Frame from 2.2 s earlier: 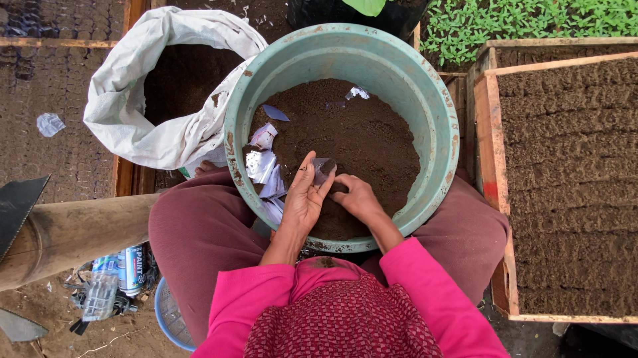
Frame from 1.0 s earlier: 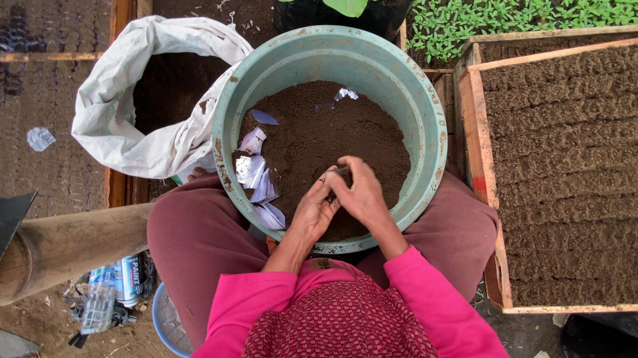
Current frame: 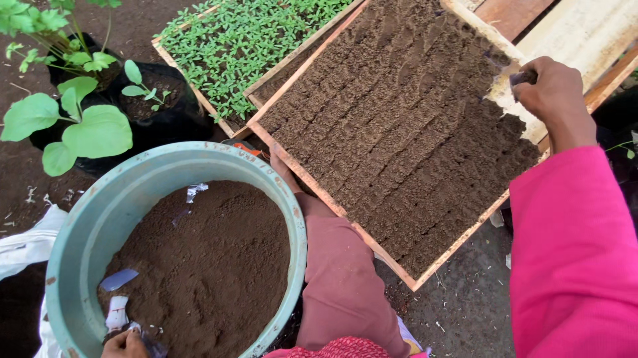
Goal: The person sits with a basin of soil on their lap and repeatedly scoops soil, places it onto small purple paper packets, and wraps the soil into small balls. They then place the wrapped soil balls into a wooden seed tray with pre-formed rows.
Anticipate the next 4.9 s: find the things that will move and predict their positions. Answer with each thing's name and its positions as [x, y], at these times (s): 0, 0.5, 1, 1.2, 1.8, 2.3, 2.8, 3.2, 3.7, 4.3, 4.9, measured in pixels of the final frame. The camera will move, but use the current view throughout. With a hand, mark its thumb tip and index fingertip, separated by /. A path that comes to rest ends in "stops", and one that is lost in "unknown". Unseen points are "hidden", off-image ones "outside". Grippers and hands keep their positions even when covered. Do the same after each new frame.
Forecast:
small purple plastic packet: hidden hidden hidden [202, 312] [224, 294] [221, 288] [222, 295] [221, 298] [196, 300] [146, 277] [146, 277]
right hand: [517, 92]/[519, 79] [502, 97]/[491, 96] [509, 110]/[502, 112] [401, 142]/[394, 141] [224, 286]/[218, 288] [211, 306]/[225, 305] [220, 287]/[226, 287] [218, 292]/[212, 294] [212, 296]/[228, 293] [222, 290]/[221, 292] [218, 308]/[226, 306]

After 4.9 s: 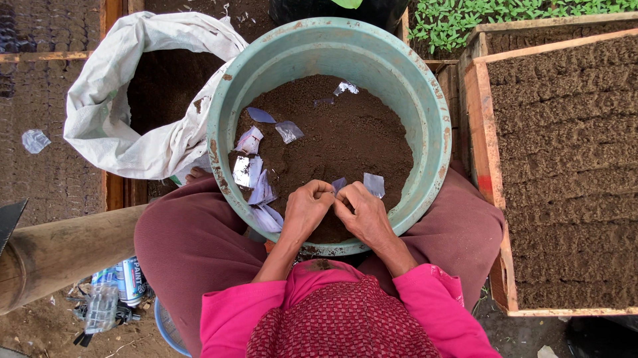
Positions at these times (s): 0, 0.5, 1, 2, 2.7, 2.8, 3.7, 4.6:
small purple plastic packet: [338, 187] [331, 185] [331, 189] [329, 199] stops
small purple plastic packet: [374, 185] [390, 168] [378, 144] stops
left hand: [328, 196]/[331, 193] [320, 186]/[324, 185] [322, 184]/[327, 185] [316, 194]/[315, 191] [317, 195]/[315, 184] [319, 195]/[319, 188] stops
right hand: [333, 200]/[340, 203] [364, 177]/[367, 172] [349, 148]/[349, 151] [335, 139]/[324, 139] [338, 174]/[333, 167] [349, 180]/[353, 177] [352, 158]/[344, 155] [350, 175]/[348, 183]

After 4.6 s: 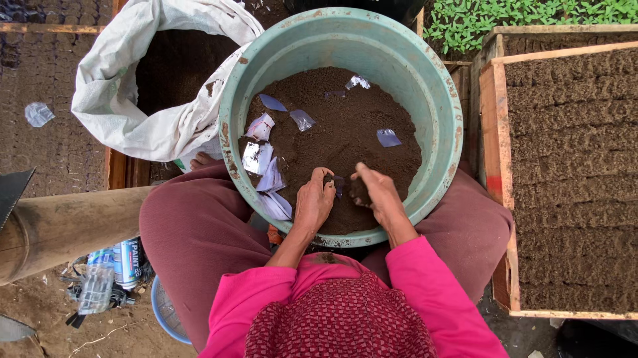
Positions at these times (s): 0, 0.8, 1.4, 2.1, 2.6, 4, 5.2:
small purple plastic packet: [335, 185] [333, 185] [337, 183] [336, 173] [332, 168] [491, 174] hidden
left hand: [329, 183]/[331, 176] [330, 183]/[329, 179] [332, 185]/[330, 174] [324, 169]/[326, 157] [320, 166]/[322, 155] [336, 177]/[338, 166] [335, 186]/[338, 178]
right hand: [359, 166]/[355, 175] [364, 154]/[354, 160] [340, 184]/[340, 171] [354, 158]/[346, 147] [341, 186]/[342, 176] [483, 176]/[485, 165] outside

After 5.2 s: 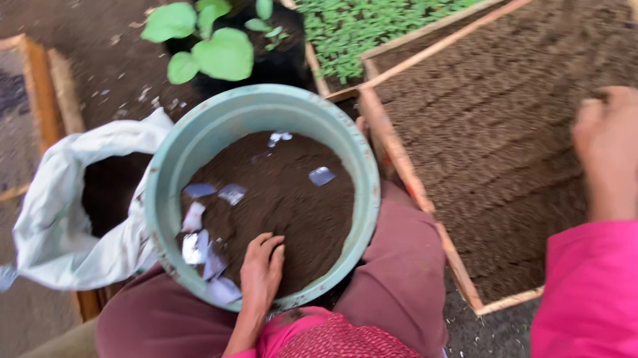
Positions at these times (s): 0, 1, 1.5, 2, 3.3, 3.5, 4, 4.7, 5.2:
small purple plastic packet: [232, 194] [251, 217] [259, 227] [260, 226] [267, 238] [274, 242] [270, 241] [261, 232] [264, 230]
left hand: [281, 246]/[284, 237] [245, 237]/[248, 225] [256, 239]/[260, 228] [261, 237]/[264, 231] [261, 237]/[265, 236] [264, 240]/[266, 240] [265, 244]/[262, 233] [249, 232]/[251, 218] [255, 229]/[258, 215]
right hand: [595, 110]/[593, 107] [263, 214]/[263, 216] [273, 230]/[275, 232] [265, 241]/[272, 242] [249, 193]/[246, 194] [250, 191]/[247, 193] [259, 228]/[252, 219] [279, 251]/[282, 228] [276, 232]/[271, 223]

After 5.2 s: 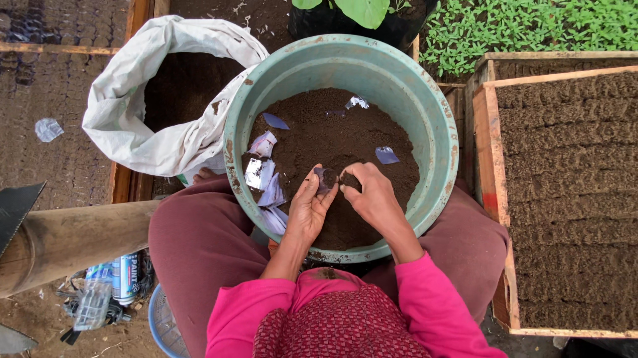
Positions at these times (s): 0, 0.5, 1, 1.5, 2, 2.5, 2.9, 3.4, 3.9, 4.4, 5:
small purple plastic packet: [325, 181] [334, 187] [355, 186] [550, 202] outside hidden hidden hidden hidden hidden hidden
stack of shiny purple packets: [259, 174] [259, 174] [259, 174] [258, 170] [256, 165] [254, 160] [357, 183] [356, 188] hidden hidden hidden
left hand: [316, 178]/[319, 166] [329, 184]/[335, 175] [329, 184]/[334, 170] [267, 165]/[259, 167] unknown
right hand: [347, 186]/[343, 176] [345, 181]/[341, 174] [350, 183]/[353, 175] [556, 203]/[554, 187] outside outside [448, 156]/[434, 164] [372, 147]/[369, 179] [324, 182]/[337, 198] [330, 185]/[338, 199] [328, 189]/[334, 202]

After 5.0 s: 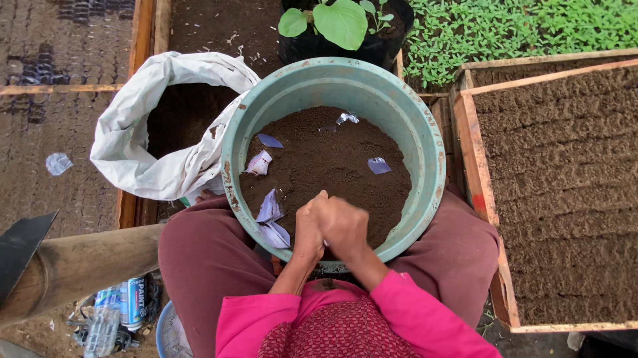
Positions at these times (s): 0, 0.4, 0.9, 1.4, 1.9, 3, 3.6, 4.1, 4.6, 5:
stack of shiny purple packets: hidden [322, 212] [317, 203] [272, 184] [250, 180] stops
small purple plastic packet: hidden hidden hidden [316, 189] [319, 196] [316, 202] [317, 208] [317, 204] [318, 198] [314, 189]
left hand: [319, 197]/[326, 207] [302, 181]/[313, 199] [319, 192]/[316, 190] [266, 169]/[264, 171] [302, 195]/[297, 193] [309, 200]/[311, 199] [313, 209]/[312, 204] [313, 208]/[314, 201] [306, 194]/[310, 185] [302, 187]/[302, 174]
right hand: [320, 203]/[327, 214] [350, 179]/[335, 193] [336, 190]/[327, 197] [334, 185]/[329, 184] [325, 196]/[330, 199] [339, 176]/[335, 183] [328, 156]/[321, 162] [320, 194]/[312, 188] [328, 191]/[316, 183] [312, 216]/[314, 203]

